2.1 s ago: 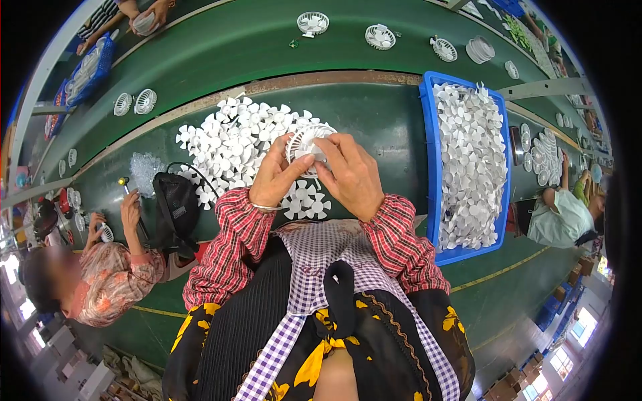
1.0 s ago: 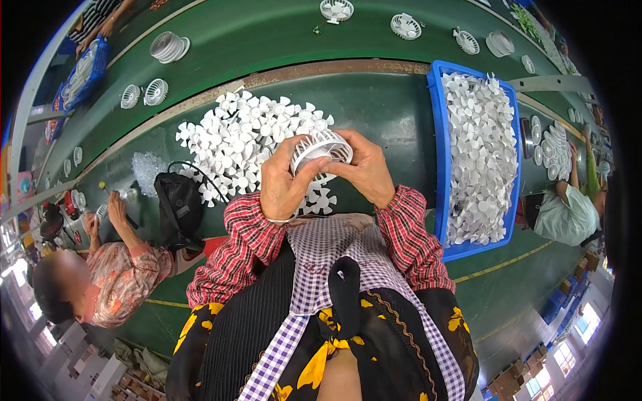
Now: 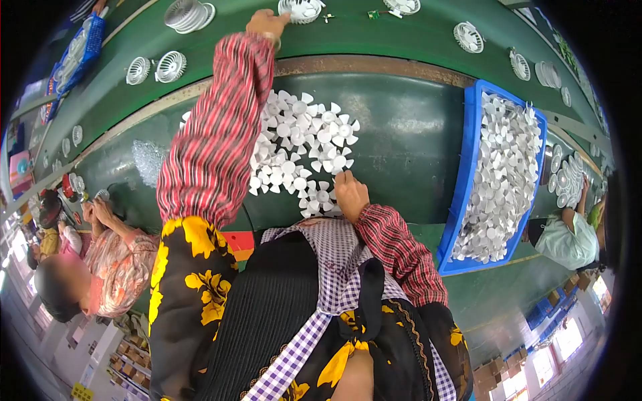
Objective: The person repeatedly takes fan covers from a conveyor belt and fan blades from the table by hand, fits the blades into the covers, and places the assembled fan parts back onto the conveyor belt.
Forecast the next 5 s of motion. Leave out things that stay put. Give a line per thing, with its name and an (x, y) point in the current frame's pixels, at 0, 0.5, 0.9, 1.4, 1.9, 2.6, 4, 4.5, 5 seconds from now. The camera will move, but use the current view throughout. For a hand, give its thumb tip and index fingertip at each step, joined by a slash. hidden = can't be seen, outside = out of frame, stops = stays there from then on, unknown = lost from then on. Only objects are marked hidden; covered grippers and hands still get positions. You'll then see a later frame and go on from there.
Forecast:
white round fan cover: (300, 8) (330, 15) stops
white round fan cover: (171, 66) (171, 66) (171, 66) (171, 66) (213, 53) (239, 48) (337, 170) (332, 177) (359, 19)
white fan blade: (300, 8) (330, 15) stops
white fan blade: hidden hidden hidden (354, 143) (352, 134) (381, 136) (337, 173) (332, 180) (359, 20)
left hand: (288, 20)/(277, 21) (331, 184)/(328, 183) (54, 176)/(49, 179) unknown
right hand: (340, 186)/(342, 181) (329, 194)/(339, 187) (336, 190)/(339, 183) (358, 159)/(365, 147) (356, 140)/(366, 130) (381, 148)/(384, 131) (367, 210)/(392, 178) (347, 203)/(360, 171) (359, 136)/(365, 121)

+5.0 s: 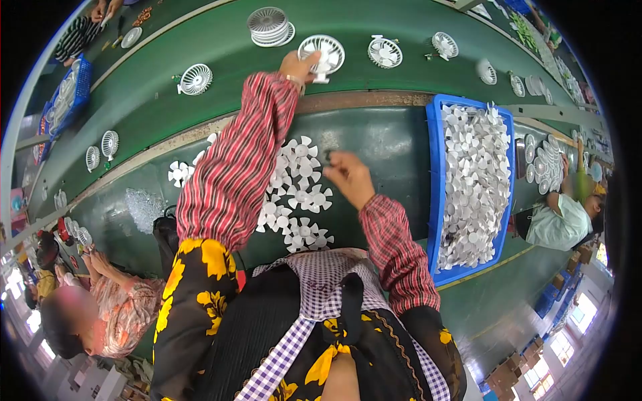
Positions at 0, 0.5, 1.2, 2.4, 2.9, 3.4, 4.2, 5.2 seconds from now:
white round fan cover: (321, 56) (450, 54) stops
white round fan cover: (196, 79) (207, 72) (276, 132) (369, 259) (330, 192) (282, 38) (351, 40) (351, 40)
white round fan cover: (109, 143) (109, 143) (109, 143) (109, 143) (109, 143) (109, 143) (150, 109) (281, 185)
white fan blade: (321, 57) (399, 39) stops
white fan blade: hidden (303, 200) (338, 193) (384, 274) (332, 193) (283, 38) (351, 41) (351, 41)
white fan blade: hidden hidden hidden hidden hidden hidden (310, 183) (334, 181)
left hand: (319, 56)/(314, 57) (206, 72)/(190, 59) (273, 115)/(276, 110) (326, 215)/(319, 193) (316, 180)/(308, 164) (277, 49)/(261, 40) (161, 113)/(147, 104) (278, 173)/(281, 156)
right hand: (328, 172)/(333, 157) (321, 213)/(310, 201) (336, 193)/(339, 173) (329, 222)/(335, 193) (316, 190)/(320, 172) (340, 188)/(340, 181) (317, 192)/(309, 179) (337, 199)/(341, 183)

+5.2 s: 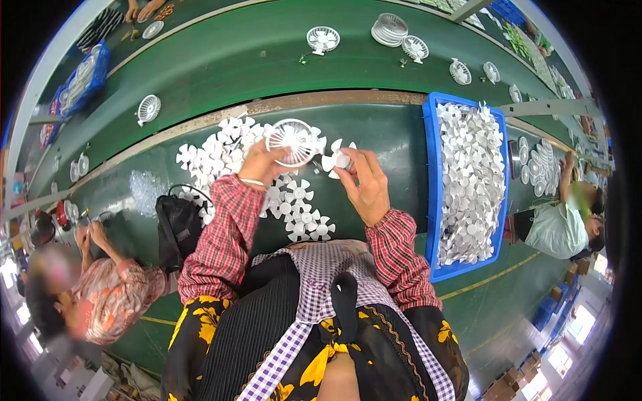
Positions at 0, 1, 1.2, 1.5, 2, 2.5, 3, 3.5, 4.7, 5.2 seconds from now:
white round fan cover: (292, 142) (314, 178) (315, 182) (315, 189) (280, 90) (284, 58) stops
white round fan cover: (148, 108) (148, 108) (148, 108) (148, 108) (148, 108) (178, 101) (203, 97) (242, 110) (363, 196) (347, 190)
white fan blade: (338, 158) (311, 177) (313, 183) (314, 193) (282, 94) (284, 58) stops
white fan blade: hidden hidden hidden hidden (306, 139) (308, 143) (329, 162) (335, 159) (325, 183) (319, 184)
left hand: (286, 148)/(289, 135) (322, 187)/(310, 170) (324, 195)/(313, 175) (320, 198)/(312, 181) (273, 80)/(268, 77) (204, 78)/(182, 72) (213, 94)/(186, 97) (244, 105)/(246, 102) (324, 183)/(318, 163) (319, 181)/(315, 164)
right hand: (341, 170)/(345, 153) (329, 204)/(337, 175) (327, 206)/(333, 170) (319, 206)/(326, 181) (320, 138)/(324, 130) (312, 152)/(315, 128) (334, 185)/(332, 161) (337, 167)/(338, 151) (330, 194)/(345, 159) (321, 195)/(328, 163)

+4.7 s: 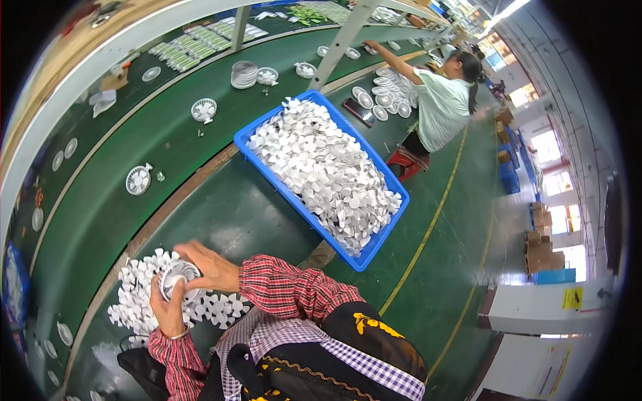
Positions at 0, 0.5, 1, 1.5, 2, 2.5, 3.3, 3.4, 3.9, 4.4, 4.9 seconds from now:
white round fan cover: (180, 281) (179, 282) (179, 280) (76, 253) (132, 204) (135, 178) stops
white round fan cover: (64, 333) (64, 333) (64, 333) (64, 333) (64, 333) (64, 333) (64, 333) (64, 333) (64, 333) (71, 303) (83, 282)
white fan blade: (180, 282) (179, 284) (187, 284) (82, 262) (134, 206) (135, 178) stops
white fan blade: hidden hidden hidden hidden hidden hidden (213, 299) (209, 286) (203, 261) (204, 265) (210, 257)
left hand: (179, 282)/(169, 270) (177, 282)/(170, 272) (183, 285)/(175, 277) (68, 262)/(52, 245) (125, 205)/(124, 202) (125, 199)/(125, 206) (226, 313)/(225, 309) (220, 300)/(219, 296) (214, 315)/(216, 314) (82, 299)/(74, 303) (92, 274)/(89, 285)
right hand: (189, 286)/(178, 255) (186, 291)/(177, 264) (188, 288)/(188, 269) (174, 294)/(160, 273) (215, 288)/(213, 284) (224, 273)/(223, 268) (223, 301)/(214, 275) (215, 292)/(207, 266) (211, 266)/(201, 251) (213, 268)/(202, 259) (213, 262)/(206, 251)

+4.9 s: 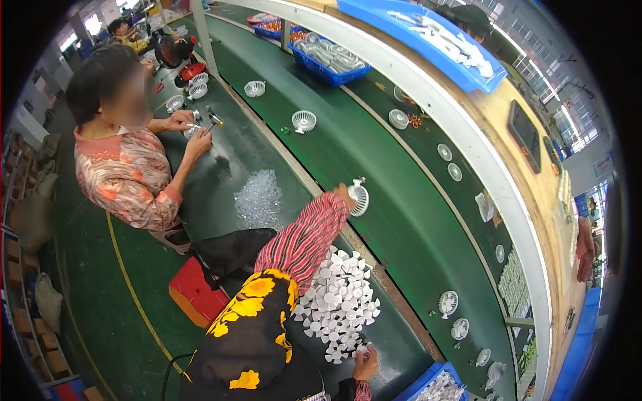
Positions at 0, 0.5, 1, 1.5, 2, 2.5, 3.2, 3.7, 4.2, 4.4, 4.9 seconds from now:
white round fan cover: (356, 199) (368, 337) (360, 346) (362, 335) (355, 339) (325, 344) (434, 273) stops
white round fan cover: (304, 121) (304, 121) (304, 121) (304, 121) (304, 121) (304, 121) (304, 121) (343, 157) (342, 157) (346, 161) (398, 243)
white fan blade: (361, 349) (376, 344) (360, 335) (365, 323) (357, 330) (321, 340) (434, 273) stops
white fan blade: hidden hidden hidden hidden hidden hidden hidden (387, 320) (405, 344) (400, 345) (393, 350)
left hand: (357, 206)/(343, 192) (367, 332)/(372, 329) (354, 362)/(357, 336) (357, 352)/(357, 333) (350, 359)/(354, 340) (340, 355)/(344, 342) (395, 226)/(392, 215) (334, 166)/(325, 146) (341, 153)/(325, 139) (342, 164)/(335, 146) (379, 242)/(385, 228)
right hand: (357, 352)/(368, 347) (377, 370)/(391, 364) (355, 370)/(364, 362) (347, 361)/(357, 351) (344, 366)/(358, 353) (335, 358)/(346, 350) (369, 320)/(383, 312) (378, 328)/(383, 325) (374, 354)/(382, 349) (378, 359)/(389, 354) (379, 351)/(389, 346)

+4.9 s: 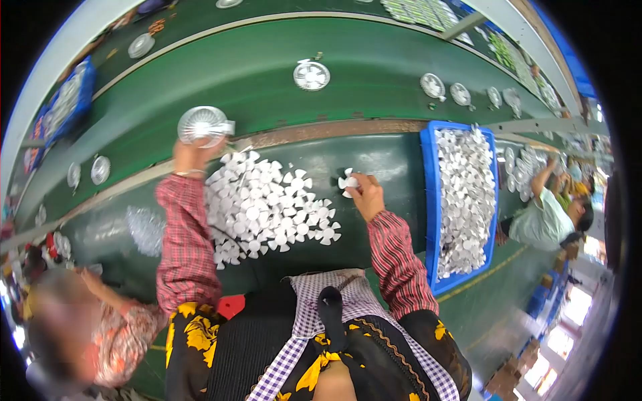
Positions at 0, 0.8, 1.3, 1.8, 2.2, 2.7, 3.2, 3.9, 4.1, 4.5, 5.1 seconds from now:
white round fan cover: (203, 127) (342, 266) (347, 269) (344, 254) (327, 181) (290, 84) stops
white fan blade: (349, 182) (352, 290) (352, 274) (348, 258) (329, 181) (290, 84) stops
white fan blade: hidden hidden hidden hidden hidden (319, 212) (325, 206) (165, 252) hidden hidden hidden
left hand: (209, 139)/(204, 122) (331, 240)/(321, 221) (326, 251)/(316, 234) (324, 239)/(310, 223) (311, 183)/(300, 171) (255, 100)/(245, 99) (271, 202)/(271, 197) (161, 286)/(170, 275) unknown
right hand: (350, 189)/(352, 176) (342, 251)/(337, 240) (330, 258)/(334, 219) (324, 246)/(327, 219) (320, 194)/(323, 175) (327, 216)/(325, 198) (330, 207)/(327, 202) (327, 227)/(320, 223) (315, 240)/(309, 233) (297, 197)/(298, 185) (315, 185)/(317, 185)

